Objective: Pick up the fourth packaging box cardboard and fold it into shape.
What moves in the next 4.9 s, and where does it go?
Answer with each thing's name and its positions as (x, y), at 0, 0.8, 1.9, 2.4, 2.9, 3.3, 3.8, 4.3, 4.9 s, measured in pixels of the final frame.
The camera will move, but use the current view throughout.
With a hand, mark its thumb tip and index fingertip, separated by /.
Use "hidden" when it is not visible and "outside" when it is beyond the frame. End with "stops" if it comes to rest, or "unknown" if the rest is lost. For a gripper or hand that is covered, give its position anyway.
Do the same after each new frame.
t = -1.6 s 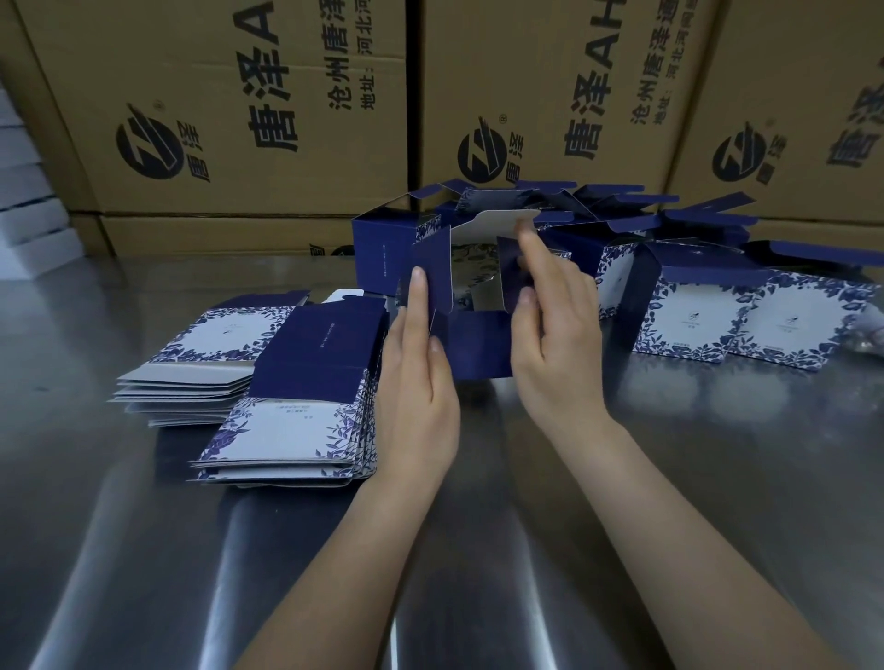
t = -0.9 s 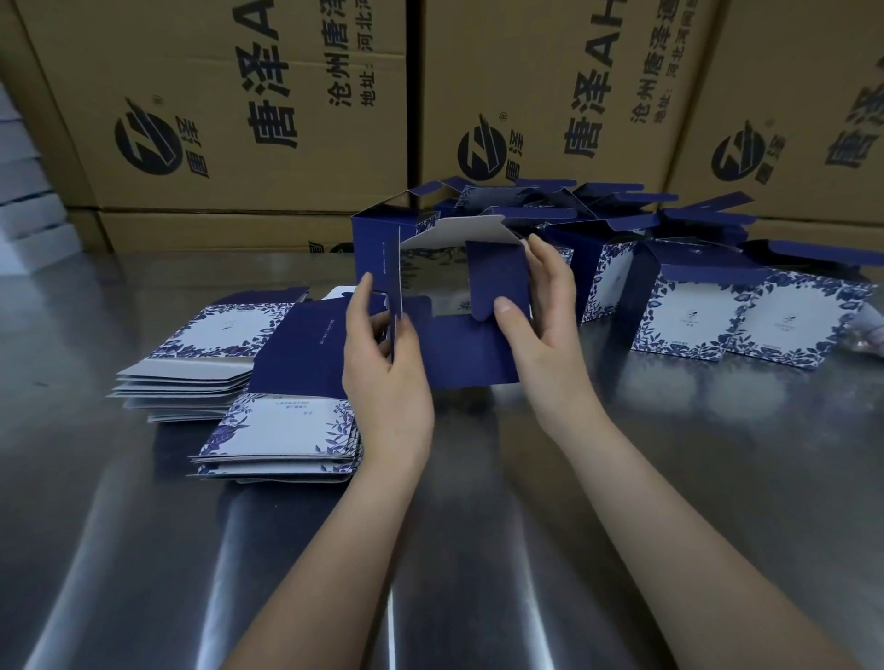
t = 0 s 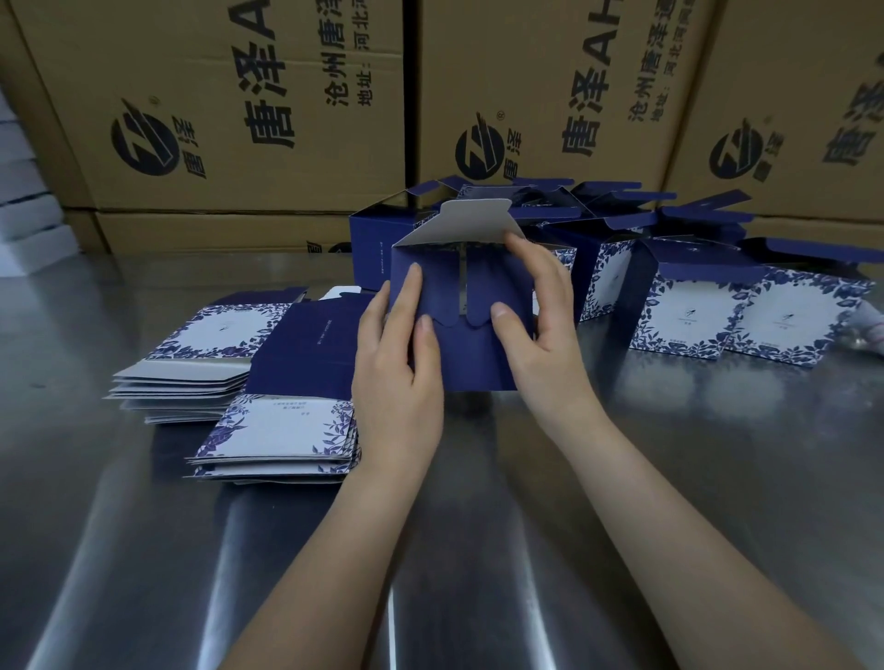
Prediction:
navy and white floral packaging box: (463, 307) (457, 315) (449, 333) (460, 324) (465, 320) (463, 320) (462, 322) (457, 324) (458, 329)
left hand: (422, 320)/(417, 267) (395, 300)/(376, 271) (375, 299)/(370, 273) (389, 308)/(382, 272) (400, 325)/(390, 268) (403, 321)/(384, 241) (405, 321)/(398, 254) (428, 312)/(391, 250) (442, 337)/(386, 254)
right hand: (496, 308)/(508, 238) (512, 287)/(518, 246) (514, 279)/(510, 244) (516, 293)/(527, 238) (521, 306)/(529, 238) (518, 310)/(515, 230) (519, 298)/(503, 255) (465, 334)/(497, 250) (463, 334)/(507, 247)

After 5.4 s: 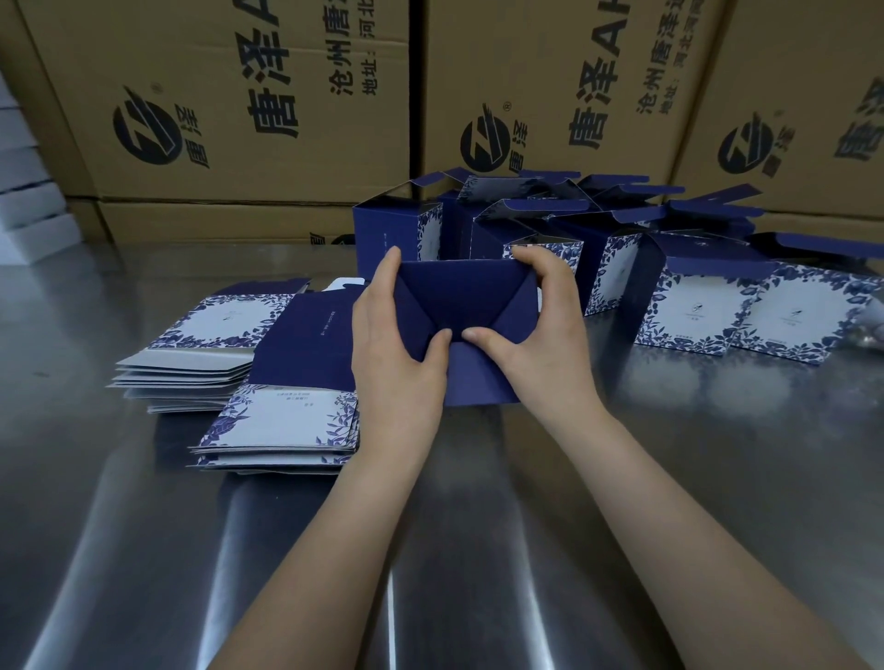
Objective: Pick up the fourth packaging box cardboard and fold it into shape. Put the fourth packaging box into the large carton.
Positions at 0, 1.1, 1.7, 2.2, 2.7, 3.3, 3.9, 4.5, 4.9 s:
navy and white floral packaging box: (466, 327) (469, 317) (467, 274) (457, 297) (426, 297) (457, 300) (477, 288) (489, 298) (485, 297)
left hand: (444, 330)/(391, 249) (425, 311)/(410, 246) (338, 301)/(333, 272) (373, 307)/(393, 297) (356, 297)/(340, 289) (396, 328)/(378, 277) (440, 334)/(397, 283) (423, 370)/(403, 292) (423, 368)/(400, 291)
right hand: (468, 329)/(512, 254) (453, 307)/(518, 237) (544, 278)/(540, 258) (554, 280)/(511, 282) (520, 298)/(499, 276) (518, 310)/(511, 257) (447, 334)/(439, 291) (444, 351)/(458, 344) (427, 338)/(431, 350)

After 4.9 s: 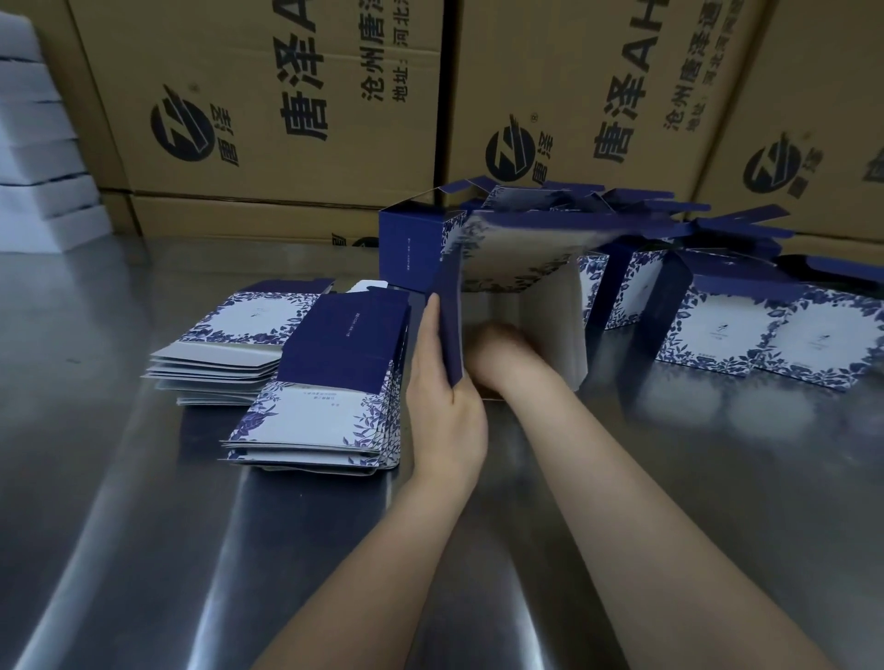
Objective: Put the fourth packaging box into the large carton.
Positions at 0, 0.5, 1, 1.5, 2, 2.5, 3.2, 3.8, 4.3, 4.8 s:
navy and white floral packaging box: (514, 307) (518, 306) (519, 307) (504, 314) (496, 316) (495, 319) (503, 315) (501, 316) (486, 295) (509, 304)
left hand: (450, 374)/(431, 297) (449, 374)/(433, 298) (453, 379)/(447, 302) (443, 370)/(430, 298) (439, 373)/(420, 300) (437, 372)/(418, 301) (441, 373)/(421, 304) (440, 370)/(420, 302) (436, 335)/(398, 286) (453, 335)/(424, 263)
right hand: (452, 344)/(454, 357) (450, 359)/(458, 370) (451, 352)/(473, 310) (433, 374)/(429, 365) (443, 378)/(445, 397) (456, 366)/(462, 390) (455, 356)/(462, 367) (452, 367)/(461, 388) (475, 301)/(443, 290) (636, 282)/(617, 246)

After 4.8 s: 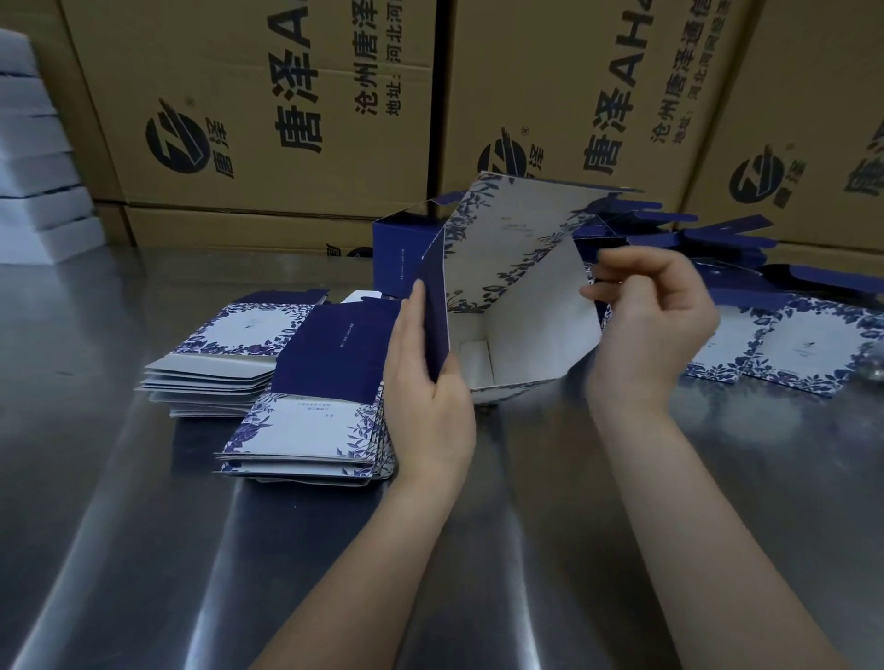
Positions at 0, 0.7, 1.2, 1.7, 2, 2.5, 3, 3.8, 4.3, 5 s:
navy and white floral packaging box: (500, 315) (503, 363) (498, 390) (493, 391) (494, 390) (494, 389) (497, 390) (488, 388) (488, 386) (477, 368)
left hand: (445, 346)/(416, 276) (457, 299)/(439, 257) (449, 319)/(466, 307) (437, 343)/(459, 321) (436, 340)/(457, 317) (440, 344)/(450, 324) (433, 330)/(443, 297) (425, 322)/(437, 309) (423, 327)/(441, 314) (445, 329)/(469, 310)
right hand: (622, 293)/(603, 258) (546, 292)/(527, 259) (536, 309)/(523, 283) (527, 335)/(518, 321) (528, 335)/(519, 323) (535, 351)/(523, 332) (538, 327)/(526, 302) (548, 319)/(524, 309) (547, 320)/(532, 311) (512, 337)/(504, 322)

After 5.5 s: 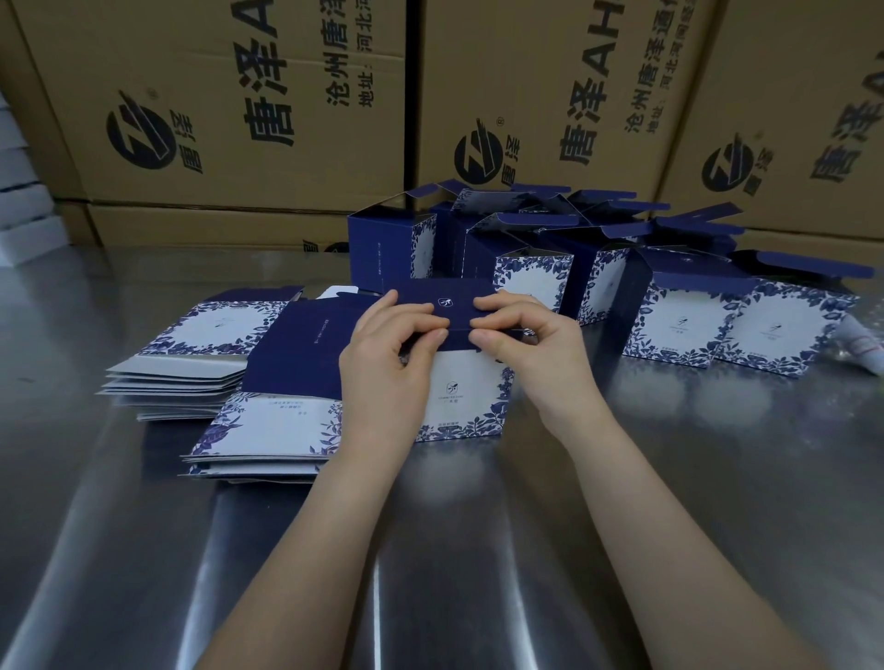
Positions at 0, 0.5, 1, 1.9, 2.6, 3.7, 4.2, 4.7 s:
navy and white floral packaging box: (450, 359) (450, 360) (450, 358) (452, 357) (452, 358) (450, 355) (470, 351) (586, 331)
left hand: (432, 330)/(440, 319) (439, 334)/(444, 323) (429, 328)/(433, 324) (401, 324)/(422, 311) (413, 327)/(399, 287) (407, 323)/(420, 295) (416, 329)/(435, 298) (471, 372)/(498, 375)
right hand: (470, 336)/(475, 327) (457, 335)/(464, 320) (473, 333)/(476, 321) (490, 328)/(485, 318) (499, 330)/(497, 317) (491, 327)/(490, 316) (449, 334)/(441, 318) (568, 307)/(564, 291)

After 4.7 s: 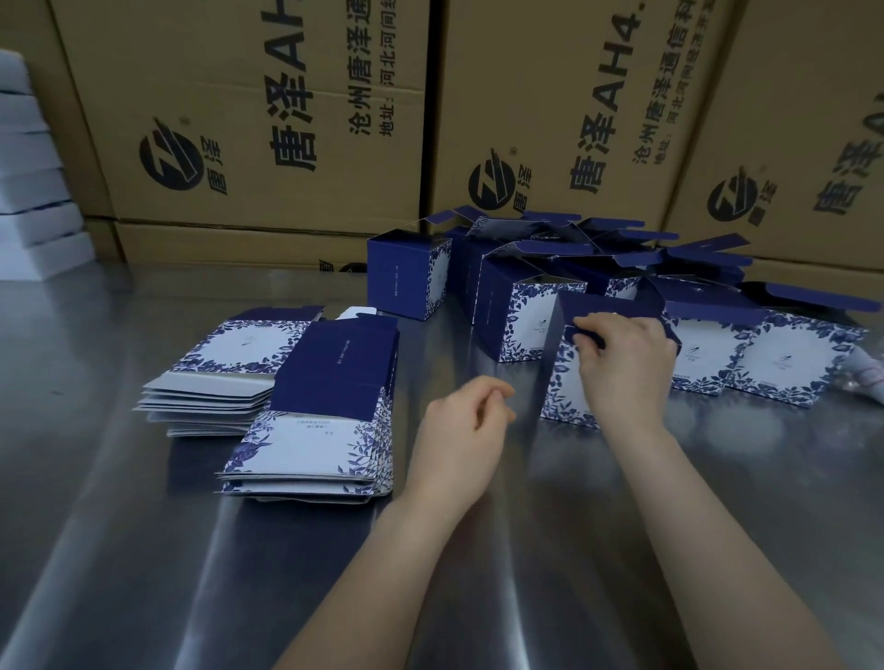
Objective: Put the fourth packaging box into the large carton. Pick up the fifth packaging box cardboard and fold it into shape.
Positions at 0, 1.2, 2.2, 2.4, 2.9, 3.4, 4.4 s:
navy and white floral packaging box: (605, 359) (646, 338) stops
flat navy and white floral box cardboard: (298, 372) (298, 372) (301, 371) (301, 370) (309, 361) (375, 371) (435, 368)
left hand: (494, 396)/(520, 400) (457, 342)/(474, 326) (391, 414)/(342, 385) (389, 407)/(344, 367) (387, 390)/(358, 344) (450, 389)/(452, 371) (365, 364)/(341, 306)
right hand: (585, 334)/(581, 319) (588, 356)/(598, 308) (439, 421)/(424, 430) (439, 419)/(425, 429) (437, 394)/(424, 380) (447, 377)/(441, 356) (514, 380)/(495, 348)

